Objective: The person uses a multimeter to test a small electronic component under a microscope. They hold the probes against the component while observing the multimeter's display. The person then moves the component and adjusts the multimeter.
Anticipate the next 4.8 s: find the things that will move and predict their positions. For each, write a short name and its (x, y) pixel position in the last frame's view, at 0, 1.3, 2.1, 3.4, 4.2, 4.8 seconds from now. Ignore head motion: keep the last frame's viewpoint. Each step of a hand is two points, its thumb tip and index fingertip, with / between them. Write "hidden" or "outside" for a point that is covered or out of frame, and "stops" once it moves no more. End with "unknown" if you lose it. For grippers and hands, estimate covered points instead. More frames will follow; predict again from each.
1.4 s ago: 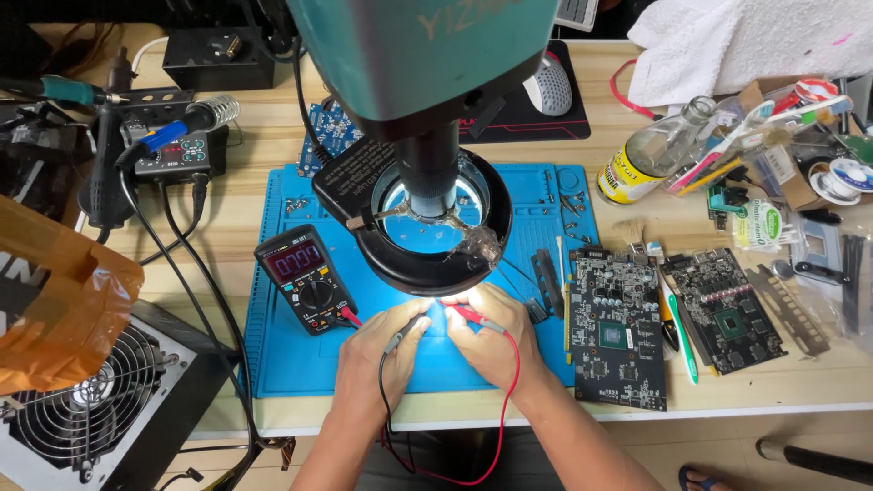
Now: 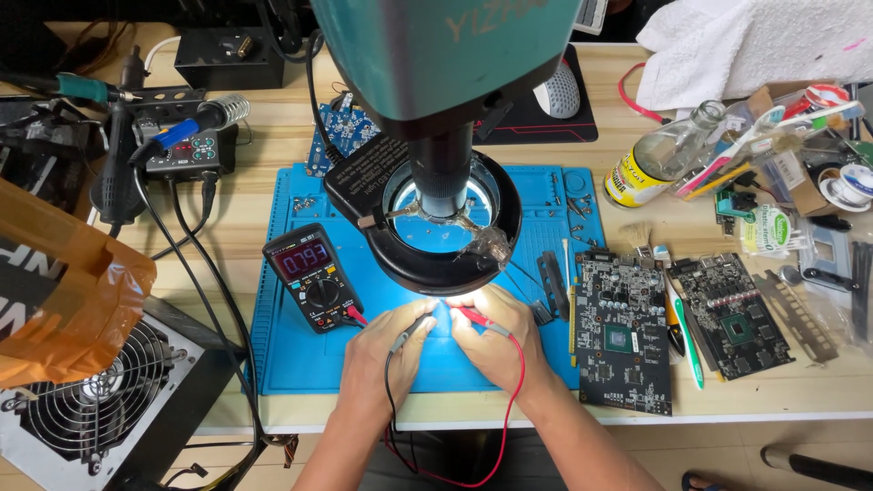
red multimeter probe: (479, 318) (479, 318) (471, 321) (389, 361) (389, 363) (388, 350)
black multimeter probe: (404, 336) (404, 336) (394, 364) (364, 406) (363, 406) (364, 394)
left hand: (429, 324)/(432, 305) (428, 324)/(432, 306) (425, 345)/(425, 322) (391, 373)/(389, 373) (393, 376)/(391, 376) (393, 359)/(389, 356)
right hand: (462, 314)/(452, 306) (461, 314)/(451, 307) (466, 317)/(453, 287) (441, 311)/(441, 317) (408, 256)/(415, 267) (387, 227)/(380, 224)

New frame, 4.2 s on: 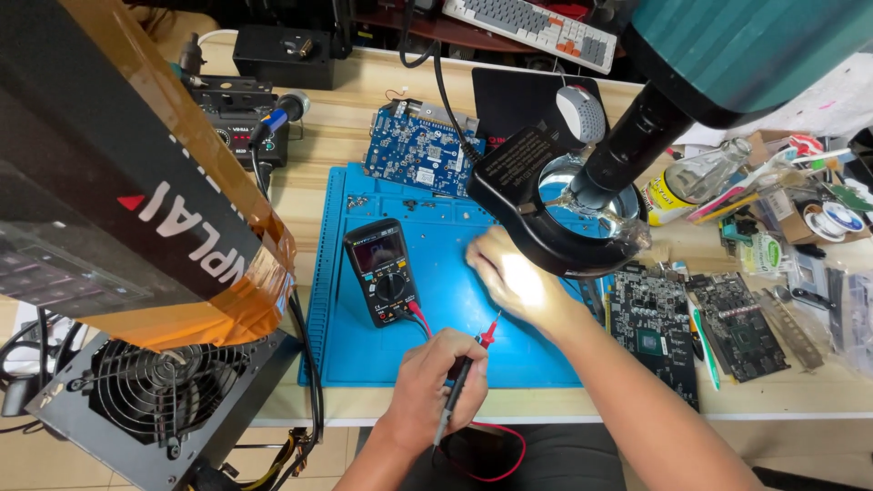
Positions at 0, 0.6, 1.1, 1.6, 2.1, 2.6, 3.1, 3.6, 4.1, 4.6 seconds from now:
red multimeter probe: (477, 349) (475, 338) (477, 337) (476, 337) (476, 334) (476, 331) (476, 331) (476, 331) (478, 331) (487, 325)
black multimeter probe: (454, 390) (453, 380) (454, 381) (452, 378) (452, 376) (452, 374) (452, 375) (453, 374) (455, 369) (465, 369)
left hand: (482, 362)/(481, 361) (479, 347)/(476, 344) (480, 347)/(479, 345) (480, 348)/(480, 343) (481, 344)/(480, 339) (481, 341)/(480, 337) (482, 340)/(481, 338) (482, 343)/(480, 338) (481, 339)/(484, 331) (495, 339)/(500, 333)
right hand: (472, 254)/(474, 266) (440, 228)/(432, 225) (423, 230)/(423, 233) (492, 237)/(490, 240) (503, 237)/(500, 237) (520, 272)/(518, 270) (530, 280)/(529, 276) (529, 253)/(530, 248) (539, 241)/(542, 233) (511, 435)/(512, 445)

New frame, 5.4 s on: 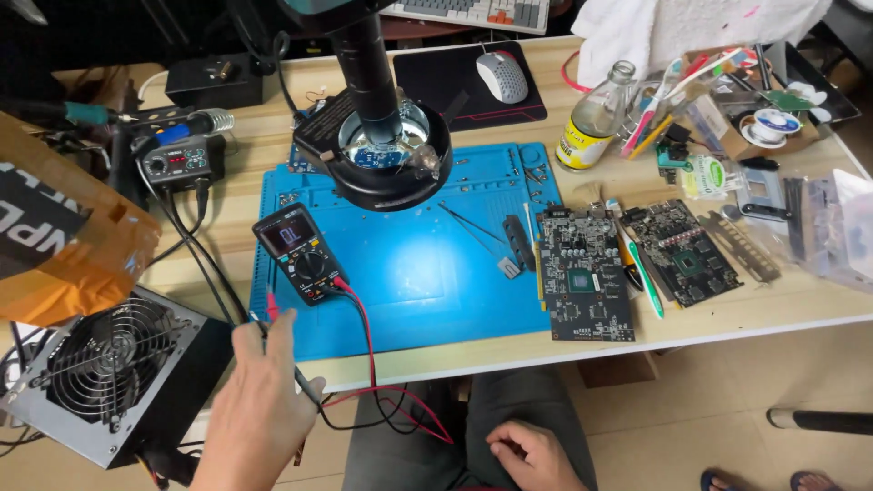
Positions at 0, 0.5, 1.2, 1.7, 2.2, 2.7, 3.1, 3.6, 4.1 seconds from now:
red multimeter probe: (274, 316) (229, 251) (274, 283) stops
black multimeter probe: (300, 379) (301, 350) (302, 313) (292, 311) stops
left hand: (322, 388)/(289, 315) (254, 301)/(242, 268) (276, 298)/(255, 280) (420, 327)/(415, 293) (421, 322)/(425, 291) (427, 327)/(446, 326) (393, 327)/(398, 321) (406, 370)/(410, 360) (317, 286)/(253, 244)
right hand: (495, 445)/(489, 445) (513, 440)/(507, 437) (501, 443)/(496, 438) (510, 435)/(505, 432) (515, 434)/(510, 431) (514, 432)/(509, 429) (510, 429)/(505, 427) (468, 275)/(465, 267) (439, 306)/(439, 308)

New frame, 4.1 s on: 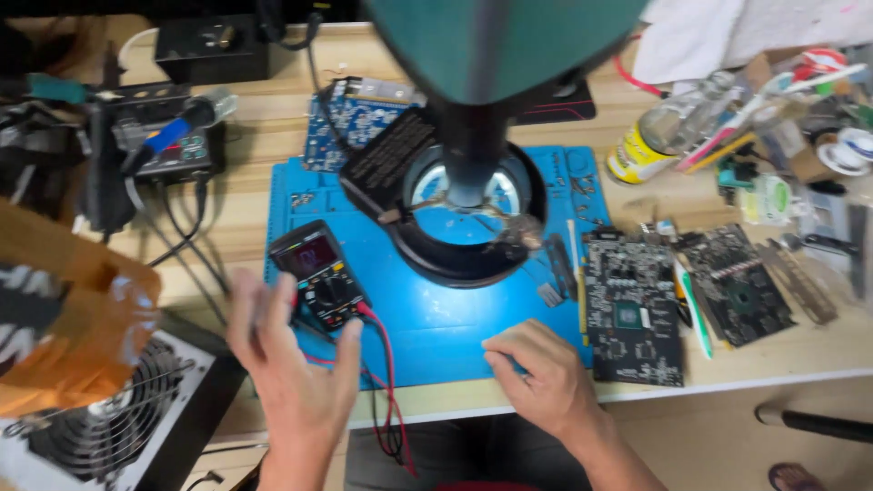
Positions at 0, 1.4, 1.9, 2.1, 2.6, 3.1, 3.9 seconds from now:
large black graphics card with gold edge connector: (633, 310) (628, 312) (561, 218) (512, 126) hidden hidden (512, 116)
left hand: (351, 324)/(281, 281) (362, 259)/(303, 218) (380, 325)/(261, 291) (409, 368)/(325, 333) (404, 375)/(369, 342) (399, 369)/(373, 340) (400, 362)/(375, 334)
right hand: (488, 351)/(487, 351) (676, 376)/(672, 356) (633, 271)/(613, 253) (568, 162)/(561, 157) (577, 155)/(568, 157) (564, 255)/(561, 251) (571, 301)/(576, 267)

